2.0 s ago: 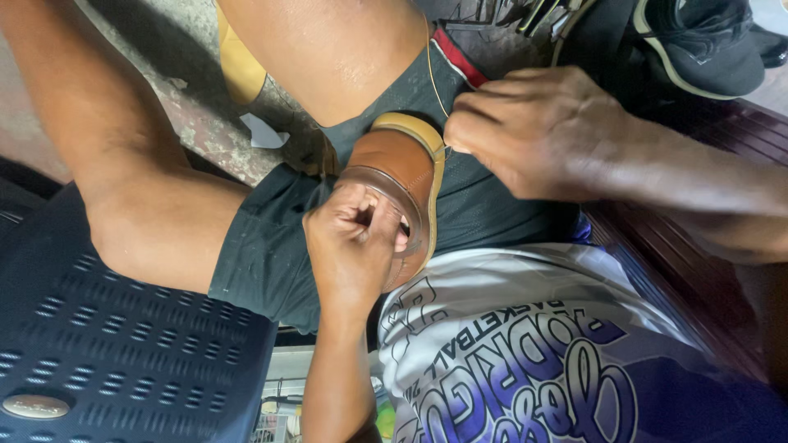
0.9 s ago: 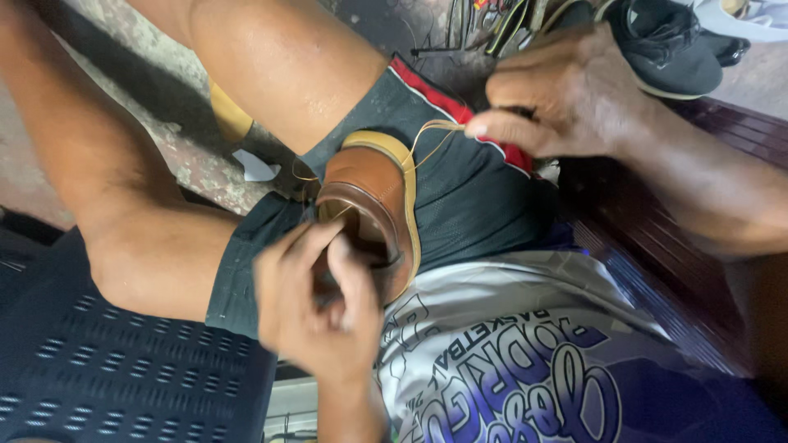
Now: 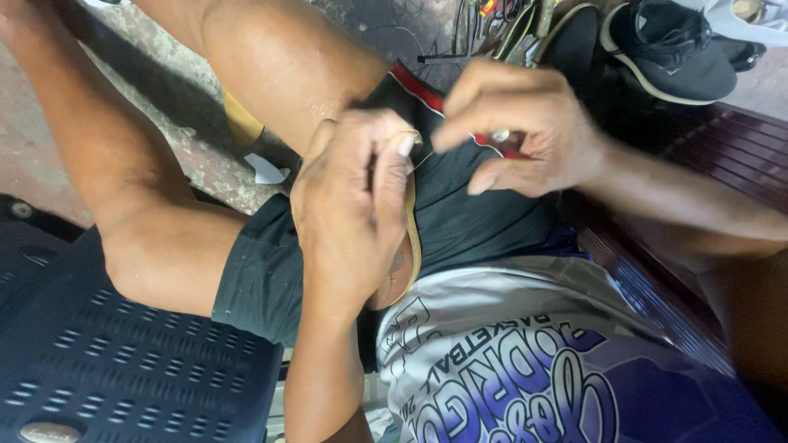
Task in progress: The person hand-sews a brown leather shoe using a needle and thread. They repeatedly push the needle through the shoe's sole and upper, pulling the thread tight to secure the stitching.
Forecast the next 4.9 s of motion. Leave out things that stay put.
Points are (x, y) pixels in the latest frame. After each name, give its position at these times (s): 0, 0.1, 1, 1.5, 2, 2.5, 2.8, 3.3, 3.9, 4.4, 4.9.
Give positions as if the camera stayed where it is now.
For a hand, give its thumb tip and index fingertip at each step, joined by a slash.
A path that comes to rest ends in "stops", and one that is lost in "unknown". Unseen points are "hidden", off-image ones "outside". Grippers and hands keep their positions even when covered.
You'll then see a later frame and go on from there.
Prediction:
brown leather shoe: (399, 252) (399, 252) (406, 207) (411, 180) (373, 200) (378, 223) (377, 216) (383, 193) (369, 192) (372, 191) (382, 192)
sewing awl with wooden handle: (502, 135) (483, 141) hidden hidden (449, 153) (437, 154) (438, 143) (443, 151) (438, 149) (455, 107) (421, 103)
tan sewing thread: (422, 158) (429, 153) (430, 119) (433, 176) (417, 155) (314, 241) (312, 223) (415, 153) (420, 158) (419, 146) (383, 109)
left hand: (409, 136)/(404, 127) (392, 147)/(390, 116) (455, 198)/(389, 58) (462, 184)/(411, 53) (359, 236)/(356, 222) (271, 256)/(276, 306) (246, 280)/(254, 294) (371, 199)/(363, 204) (384, 197)/(371, 193) (385, 201)/(379, 186) (397, 205)/(395, 197)
right hand: (460, 190)/(448, 147) (443, 191)/(434, 166) unknown

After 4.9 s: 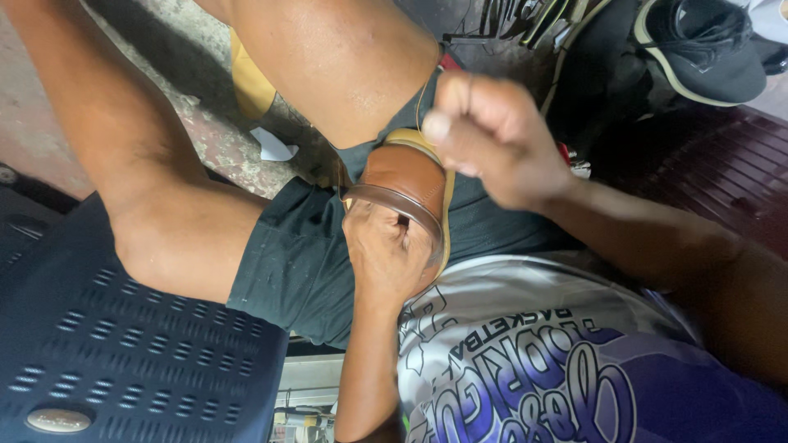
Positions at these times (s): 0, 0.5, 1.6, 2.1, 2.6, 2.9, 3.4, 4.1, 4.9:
brown leather shoe: (406, 188) (390, 212) (373, 187) (379, 188) (380, 186) (380, 182) (370, 191) (365, 207) (374, 206)
sewing awl with wooden handle: (469, 101) (499, 116) (426, 197) (434, 187) (441, 185) (435, 185) (435, 193) (495, 166) (490, 196)
tan sewing thread: (421, 101) (417, 122) (441, 124) (441, 124) (441, 124) (441, 124) (441, 124) (439, 136) (441, 140)
left hand: (422, 203)/(420, 195) (399, 235)/(395, 199) (385, 209)/(384, 195) (404, 209)/(391, 191) (418, 209)/(389, 197) (417, 211)/(391, 194) (396, 239)/(374, 224) (373, 238)/(366, 222) (362, 230)/(374, 234)
right hand: (435, 125)/(459, 146) (473, 144)/(480, 171) (472, 202)/(443, 190) (477, 193)/(449, 178) (481, 181)/(452, 176) (476, 180)/(462, 178) (454, 189)/(466, 185) (464, 188)/(460, 178) (459, 207)/(457, 198)

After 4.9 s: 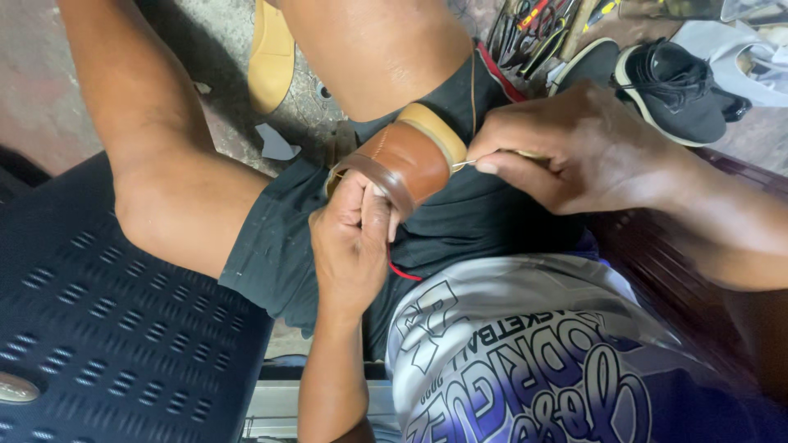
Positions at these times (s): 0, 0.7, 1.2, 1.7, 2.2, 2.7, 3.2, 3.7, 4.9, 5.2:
brown leather shoe: (401, 160) (396, 161) (403, 150) (385, 168) (367, 178) (367, 178) (352, 198) (381, 184) (399, 160) (402, 171)
sewing awl with wooden handle: (517, 154) (459, 161) (468, 146) (531, 125) (515, 162) hidden hidden hidden (468, 147) (495, 145)
tan sewing thread: (473, 101) (466, 101) (471, 97) (463, 157) (446, 188) (434, 215) (465, 232) (431, 161) (450, 149) (373, 190)
left hand: (384, 186)/(393, 194) (401, 189)/(403, 189) (404, 185)/(394, 198) (378, 199)/(383, 187) (446, 227)/(423, 214) (410, 218)/(407, 210) (409, 241)/(402, 195) (460, 234)/(361, 167) (383, 198)/(384, 205) (341, 207)/(327, 240)
right hand: (486, 165)/(485, 155) (480, 170)/(482, 157) (462, 159)/(518, 141) (500, 161)/(570, 120) (485, 188)/(555, 154) (470, 266)/(458, 201) (522, 253)/(524, 243) (485, 162)/(483, 140) (429, 198)/(414, 130) (441, 188)/(434, 128)

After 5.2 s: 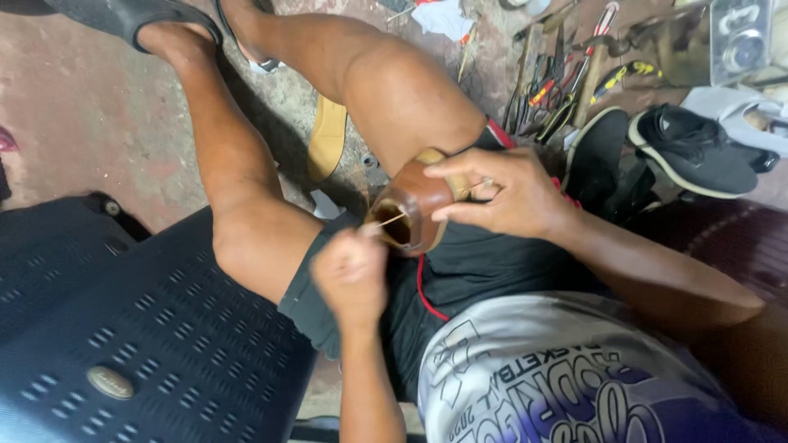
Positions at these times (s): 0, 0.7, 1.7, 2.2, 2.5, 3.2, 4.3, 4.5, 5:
brown leather shoe: (414, 203) (434, 185) (418, 185) (407, 189) (418, 181) (411, 182) (410, 196) (412, 198) (424, 197)
sewing awl with wooden handle: (488, 182) (499, 170) (520, 166) (473, 171) (483, 160) hidden hidden (452, 200) (473, 194)
tan sewing thread: (392, 220) (484, 173) (473, 183) (454, 188) (461, 178) (369, 146) (482, 141) stops
left hand: (367, 235)/(354, 263) (401, 228)/(401, 206) (426, 198)/(431, 188) (413, 205)/(412, 187) (419, 198)/(424, 181) (431, 192)/(430, 186) (400, 207)/(410, 190) (404, 212)/(413, 197) (450, 218)/(434, 199)
right hand: (446, 218)/(437, 169) (462, 212)/(450, 161) (484, 221)/(470, 125) (446, 206)/(458, 167) (476, 174)/(487, 162) (458, 143)/(470, 159) (497, 197)/(474, 187) (491, 205)/(466, 191) (512, 212)/(486, 190)

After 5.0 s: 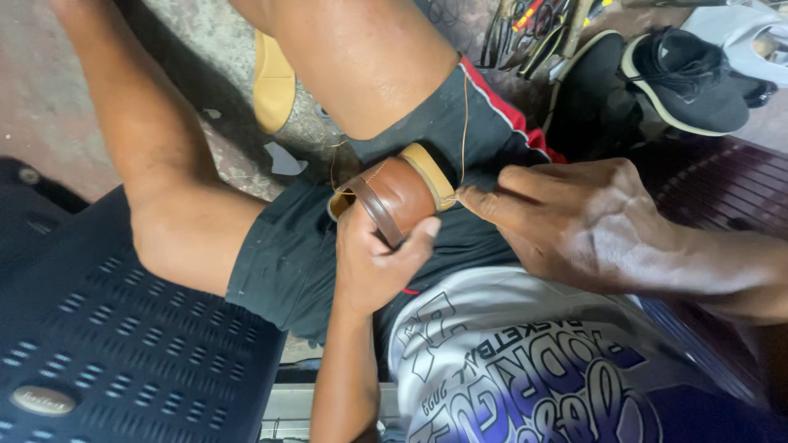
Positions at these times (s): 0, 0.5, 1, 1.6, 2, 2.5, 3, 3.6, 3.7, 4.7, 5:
brown leather shoe: (396, 194) (396, 178) (380, 172) (388, 205) (375, 227) (407, 202) (379, 222) (389, 205) (392, 204) (352, 241) (352, 241)
sewing awl with wooden handle: (456, 194) hidden hidden (505, 179) (521, 171) (547, 173) (459, 206) (453, 197) (455, 196) (509, 161) (506, 190)
tan sewing thread: (465, 129) (465, 129) (465, 129) (465, 129) (467, 136) (389, 268) (470, 134) (465, 125) (466, 125) (457, 180) (469, 200)
left hand: (428, 220)/(409, 197) (448, 214)/(428, 189) (443, 210)/(421, 184) (267, 281)/(267, 272) (396, 234)/(396, 222) (334, 284)/(357, 282) (396, 235)/(404, 230) (403, 222)/(406, 229) (402, 221)/(403, 229) (355, 255)/(336, 242) (447, 239)/(437, 216)
right hand: (502, 214)/(471, 190) (500, 186)/(470, 168) (463, 187)/(475, 182) (479, 193)/(483, 182) (492, 190)/(488, 179) (517, 190)/(509, 177) (470, 216)/(465, 206) (465, 206)/(482, 192) (466, 198)/(480, 188) (500, 181)/(576, 157) (486, 214)/(552, 179)

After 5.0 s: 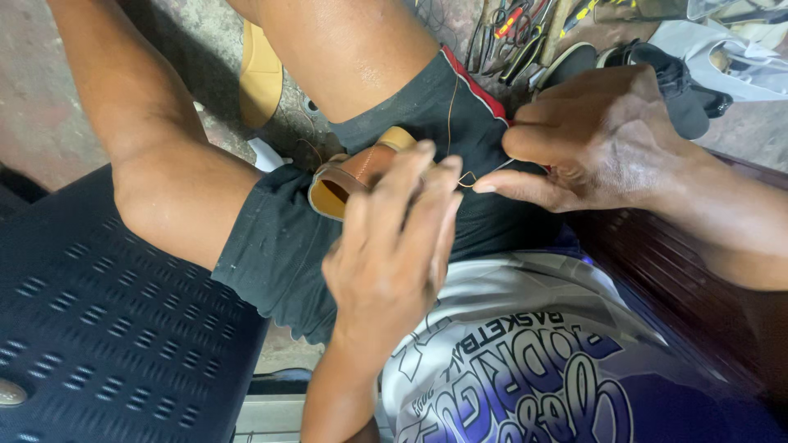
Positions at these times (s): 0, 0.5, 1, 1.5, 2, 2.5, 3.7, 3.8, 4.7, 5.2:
brown leather shoe: (357, 175) (357, 175) (393, 179) (372, 199) (357, 186) (394, 181) (401, 176) (403, 174) (389, 185) (397, 187)
sewing awl with wooden handle: (507, 162) (494, 153) hidden hidden hidden (486, 178) (494, 166) (491, 171) (450, 169) (473, 159)
tan sewing thread: (468, 177) (448, 170) (455, 222) (472, 192) (466, 204) (474, 187) (285, 231) (287, 230) (295, 221) (288, 239)
left hand: (452, 202)/(445, 173) (413, 197)/(414, 170) (485, 238)/(465, 135) (489, 250)/(434, 138) (460, 229)/(445, 165) (392, 216)/(386, 218) (407, 200)/(398, 198) (405, 203)/(397, 205) (249, 260)/(252, 293) (408, 201)/(387, 199)
right hand: (487, 186)/(553, 152) (454, 210)/(443, 146) (481, 225)/(483, 201) (695, 0)/(690, 33) (487, 199)/(463, 169) (436, 219)/(424, 149) (448, 208)/(440, 146) (447, 213)/(434, 148) (449, 213)/(423, 148) (467, 193)/(446, 139)

